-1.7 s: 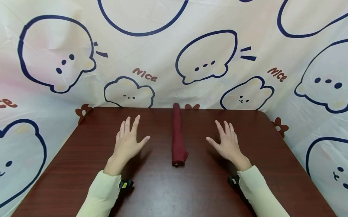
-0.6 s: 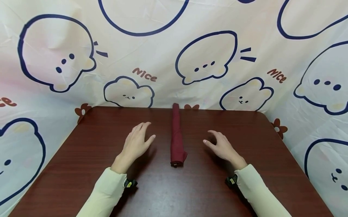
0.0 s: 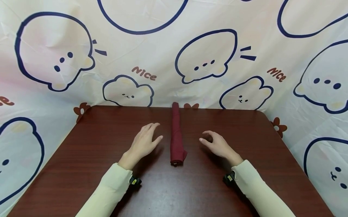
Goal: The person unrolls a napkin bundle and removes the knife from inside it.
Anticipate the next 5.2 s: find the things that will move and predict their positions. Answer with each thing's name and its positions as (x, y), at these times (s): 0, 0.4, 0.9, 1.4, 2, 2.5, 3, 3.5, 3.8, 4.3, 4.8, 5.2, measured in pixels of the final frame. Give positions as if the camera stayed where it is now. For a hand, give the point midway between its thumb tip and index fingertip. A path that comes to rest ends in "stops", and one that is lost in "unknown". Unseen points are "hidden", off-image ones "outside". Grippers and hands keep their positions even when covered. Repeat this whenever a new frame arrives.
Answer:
left hand: (158, 131) (164, 132) (174, 137) (178, 141) (177, 143) (172, 143) stops
right hand: (198, 136) (194, 138) (191, 141) (187, 144) (184, 149) (182, 153) stops

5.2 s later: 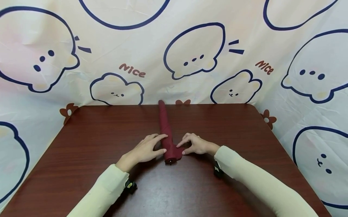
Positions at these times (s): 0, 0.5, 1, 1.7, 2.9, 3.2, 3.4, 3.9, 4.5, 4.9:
burgundy rolled cloth napkin: (167, 134) (167, 135) (167, 136) (166, 137) (163, 138) (163, 139) (163, 138) (164, 140) (161, 141) (159, 141)
left hand: (164, 143) (168, 137) (172, 139) (168, 142) (160, 143) (161, 142) (165, 139) (170, 142) (164, 145) (159, 144)

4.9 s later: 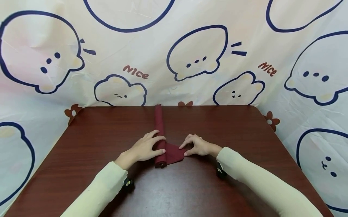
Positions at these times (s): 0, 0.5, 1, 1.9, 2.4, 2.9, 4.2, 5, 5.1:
burgundy rolled cloth napkin: (162, 142) (159, 143) (157, 143) (158, 143) (158, 144) (156, 144) (151, 145) stops
left hand: (162, 145) (154, 145) (150, 145) (157, 142) (161, 147) (157, 148) (143, 147) (144, 144) (146, 143)

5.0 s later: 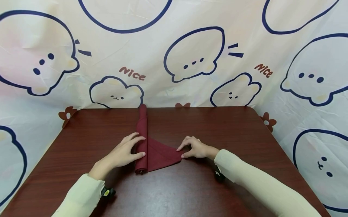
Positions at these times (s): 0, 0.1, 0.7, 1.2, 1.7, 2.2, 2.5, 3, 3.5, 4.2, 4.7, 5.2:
burgundy rolled cloth napkin: (149, 148) (149, 148) (150, 147) (148, 148) (144, 149) (145, 149) (145, 149) (145, 149) (145, 150) (142, 150) (140, 150) (139, 151)
left hand: (141, 146) (144, 145) (149, 150) (142, 151) (134, 152) (136, 149) (142, 152) (142, 155) (138, 156) (129, 156) (122, 157) (120, 157)

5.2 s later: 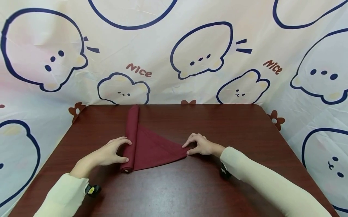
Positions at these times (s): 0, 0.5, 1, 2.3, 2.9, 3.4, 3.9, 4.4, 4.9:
burgundy rolled cloth napkin: (145, 146) (146, 146) (146, 146) (142, 146) (141, 146) (142, 146) (141, 146) (136, 145) (134, 146)
left hand: (127, 152) (133, 147) (137, 151) (126, 153) (127, 148) (131, 149) (128, 153) (117, 153) (111, 153)

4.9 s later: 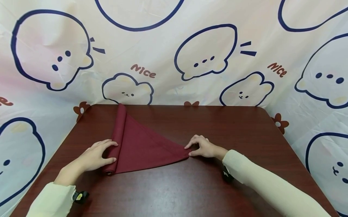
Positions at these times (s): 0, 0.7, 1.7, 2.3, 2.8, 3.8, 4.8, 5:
burgundy rolled cloth napkin: (137, 146) (137, 146) (151, 145) (164, 146) (176, 146) (177, 146) (174, 146) (172, 146)
left hand: (114, 153) (114, 152) (129, 150) (141, 150) (152, 149) (159, 145) (154, 150) (149, 149)
right hand: (183, 153) (183, 152) (196, 154) (209, 156) (220, 156) stops

